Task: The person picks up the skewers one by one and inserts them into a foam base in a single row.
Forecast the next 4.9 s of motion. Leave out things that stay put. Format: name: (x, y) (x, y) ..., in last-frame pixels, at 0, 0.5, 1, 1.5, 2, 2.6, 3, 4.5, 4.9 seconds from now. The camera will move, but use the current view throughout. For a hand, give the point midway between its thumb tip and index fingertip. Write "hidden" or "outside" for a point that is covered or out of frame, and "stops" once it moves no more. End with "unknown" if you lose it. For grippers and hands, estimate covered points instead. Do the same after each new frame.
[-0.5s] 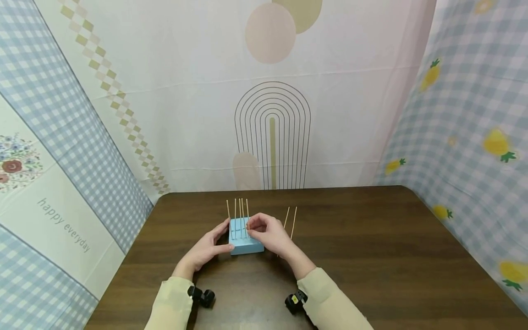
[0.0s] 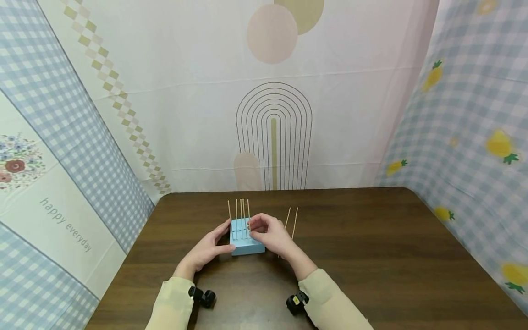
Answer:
thin wooden skewer: (294, 232) (294, 232) (294, 232) (294, 232) (294, 232) (294, 232) (299, 232) (293, 195) (276, 197)
right hand: (251, 229) (251, 230) (256, 227) (285, 219) (294, 224) (295, 227) (303, 227) (292, 195) (276, 209)

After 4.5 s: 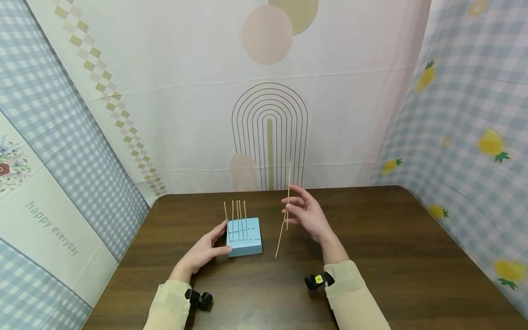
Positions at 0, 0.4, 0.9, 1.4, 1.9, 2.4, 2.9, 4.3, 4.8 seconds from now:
thin wooden skewer: (289, 195) (272, 198) (257, 207) (254, 212) (252, 215) (251, 217) stops
right hand: (289, 196) (272, 210) (254, 221) (252, 224) (252, 227) (251, 229) stops

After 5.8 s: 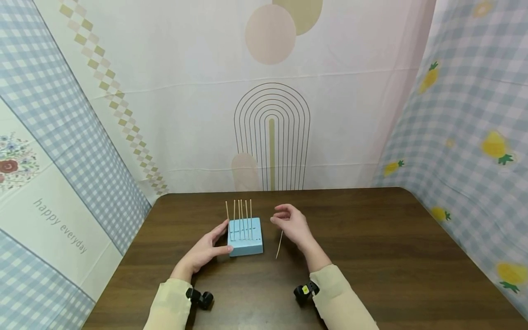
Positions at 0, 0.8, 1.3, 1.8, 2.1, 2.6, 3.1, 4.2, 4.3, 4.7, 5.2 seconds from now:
thin wooden skewer: (282, 233) (281, 232) (285, 232) (285, 232) (287, 232) (288, 232) (288, 232) (284, 225) (284, 222) (282, 213) (271, 207)
right hand: (275, 214) (282, 228) (287, 229) (291, 229) (290, 229) (291, 229) (291, 229) (285, 222) (285, 218) (282, 210) (270, 210)

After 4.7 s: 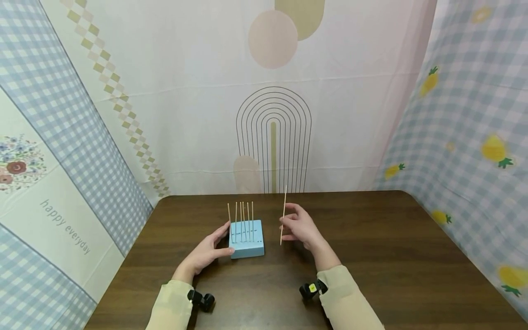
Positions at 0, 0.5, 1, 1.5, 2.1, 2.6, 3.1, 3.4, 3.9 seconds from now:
thin wooden skewer: (284, 214) (273, 208) (269, 207) (266, 209) (264, 212) (262, 214) (262, 218) (262, 219) hidden
right hand: (283, 212) (271, 212) (267, 215) (264, 218) (263, 221) (262, 225) (261, 230) (262, 233) unknown

